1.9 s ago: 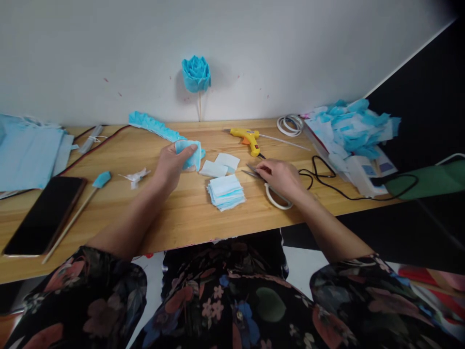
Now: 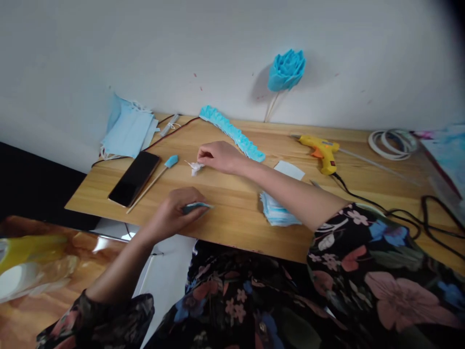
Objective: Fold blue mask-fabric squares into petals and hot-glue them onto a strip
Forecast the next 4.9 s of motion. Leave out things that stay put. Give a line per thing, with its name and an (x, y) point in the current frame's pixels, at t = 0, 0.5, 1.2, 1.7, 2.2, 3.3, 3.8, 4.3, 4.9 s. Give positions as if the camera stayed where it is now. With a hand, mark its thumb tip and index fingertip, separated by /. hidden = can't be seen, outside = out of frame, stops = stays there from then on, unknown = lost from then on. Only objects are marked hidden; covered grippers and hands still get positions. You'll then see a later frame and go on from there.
blue and white mask-fabric square: (197, 207) (185, 192) (192, 188) (189, 190) (188, 189) (194, 184) (193, 185) (178, 185) (173, 183)
left hand: (208, 207)/(208, 210) (193, 186)/(191, 191) (198, 185)/(200, 185) (195, 185)/(194, 188) (195, 183)/(192, 188) (198, 186)/(200, 186) (197, 186)/(198, 188) (188, 179)/(185, 182) (185, 173)/(183, 175)
right hand: (201, 160)/(199, 163) (201, 163)/(200, 165) (202, 156)/(202, 159) (204, 158)/(205, 160) (203, 163)/(202, 163) (208, 158)/(205, 159) (204, 161)/(201, 165) (208, 166)/(202, 170) (204, 164)/(206, 160)

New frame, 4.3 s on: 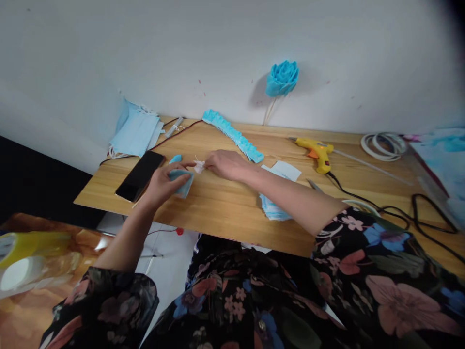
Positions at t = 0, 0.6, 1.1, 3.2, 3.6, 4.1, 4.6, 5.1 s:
blue and white mask-fabric square: (182, 181) (179, 179) (229, 155) (267, 147) (273, 148) (275, 153) (282, 155) (281, 150)
white-handled scissors: (317, 188) (317, 188) (317, 188) (379, 178) (385, 178) (395, 180) stops
left hand: (192, 175)/(189, 179) (190, 169)/(188, 172) (237, 146)/(230, 153) (279, 135)/(266, 141) (289, 139)/(272, 145) (291, 142)/(277, 150) (283, 132)/(283, 147) (284, 140)/(276, 150)
right hand: (211, 165)/(204, 169) (207, 163)/(208, 160) (261, 133)/(245, 147) (373, 181)/(379, 169) (345, 165)/(336, 158) (283, 152)/(284, 161) (292, 153)/(292, 162) (300, 146)/(287, 154)

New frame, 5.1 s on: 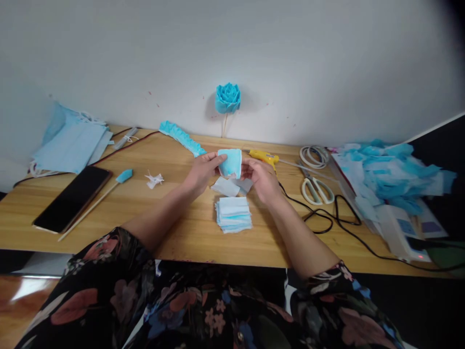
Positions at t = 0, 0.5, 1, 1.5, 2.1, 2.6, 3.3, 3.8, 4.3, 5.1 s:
blue and white mask-fabric square: (230, 163) (236, 160) (241, 158) (242, 157) (231, 153) (241, 161) (231, 160) (229, 157) (231, 157) (233, 159)
left hand: (231, 154)/(227, 163) (230, 150)/(226, 163) (225, 157)/(226, 147) (230, 167)/(233, 149) (230, 156)/(227, 157) (240, 164)/(234, 161) (231, 156)/(226, 161) (230, 155)/(228, 156) (233, 161)/(230, 159) (239, 167)/(231, 159)
right hand: (245, 160)/(238, 167) (240, 163)/(244, 173) (244, 159)/(247, 170) (248, 156)/(248, 165) (263, 148)/(254, 148) (249, 156)/(249, 160) (250, 159)/(249, 148) (238, 166)/(236, 165) (240, 165)/(239, 164) (240, 164)/(243, 148)

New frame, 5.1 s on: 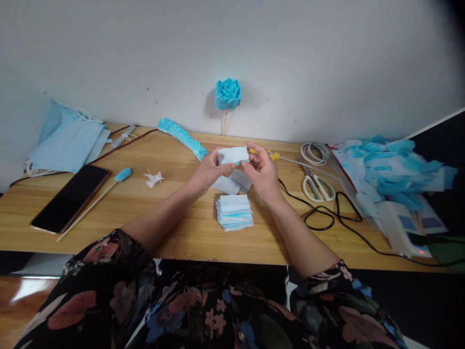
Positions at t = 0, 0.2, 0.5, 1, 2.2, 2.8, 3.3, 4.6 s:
blue and white mask-fabric square: (233, 156) (233, 155) (233, 156) (241, 153) (242, 151) (237, 152) (238, 160) (242, 157)
left hand: (239, 164)/(231, 157) (235, 163)/(229, 155) (232, 162)/(229, 154) (230, 158)/(228, 147) (239, 159)/(235, 166) (238, 157)/(230, 167) (227, 156)/(231, 161) (241, 166)/(231, 170)
right hand: (240, 161)/(244, 145) (241, 161)/(244, 145) (239, 161)/(241, 144) (243, 159)/(247, 142) (245, 157)/(251, 141) (241, 160)/(256, 133) (243, 163)/(248, 141) (237, 166)/(240, 153)

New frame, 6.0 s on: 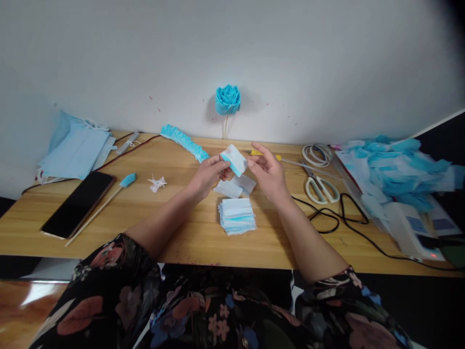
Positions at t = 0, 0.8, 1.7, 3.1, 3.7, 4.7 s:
blue and white mask-fabric square: (234, 159) (233, 160) (235, 159) (236, 159) (242, 159) (244, 170)
left hand: (232, 162)/(229, 166) (235, 160)/(228, 166) (236, 165)/(230, 170) (237, 167)/(230, 172) (235, 162)/(233, 164) (240, 174)/(234, 181)
right hand: (246, 161)/(248, 145) (241, 173)/(233, 165) (240, 167)/(241, 167) (242, 164)/(240, 164) (241, 165)/(245, 168) (240, 169)/(236, 164)

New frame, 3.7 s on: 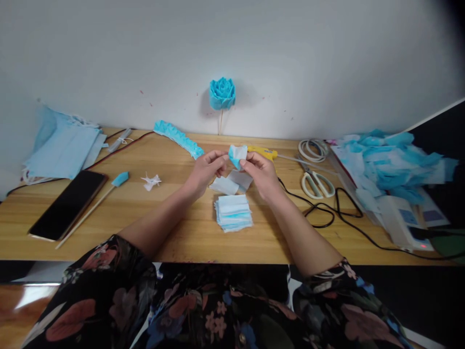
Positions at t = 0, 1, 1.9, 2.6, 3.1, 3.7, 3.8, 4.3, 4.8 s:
blue and white mask-fabric square: (238, 155) (240, 166) (238, 170) (236, 166) (236, 163) stops
left hand: (231, 158)/(229, 161) (236, 170)/(230, 178) (237, 169)/(229, 178) (235, 165)/(230, 173) (232, 159)/(228, 170) stops
right hand: (237, 161)/(241, 165) (236, 165)/(232, 160) (240, 164)/(237, 163) (241, 164)/(236, 164) (246, 159)/(242, 151) (235, 163)/(244, 170) (234, 163)/(244, 171) (230, 169)/(236, 170) (232, 165)/(243, 170)

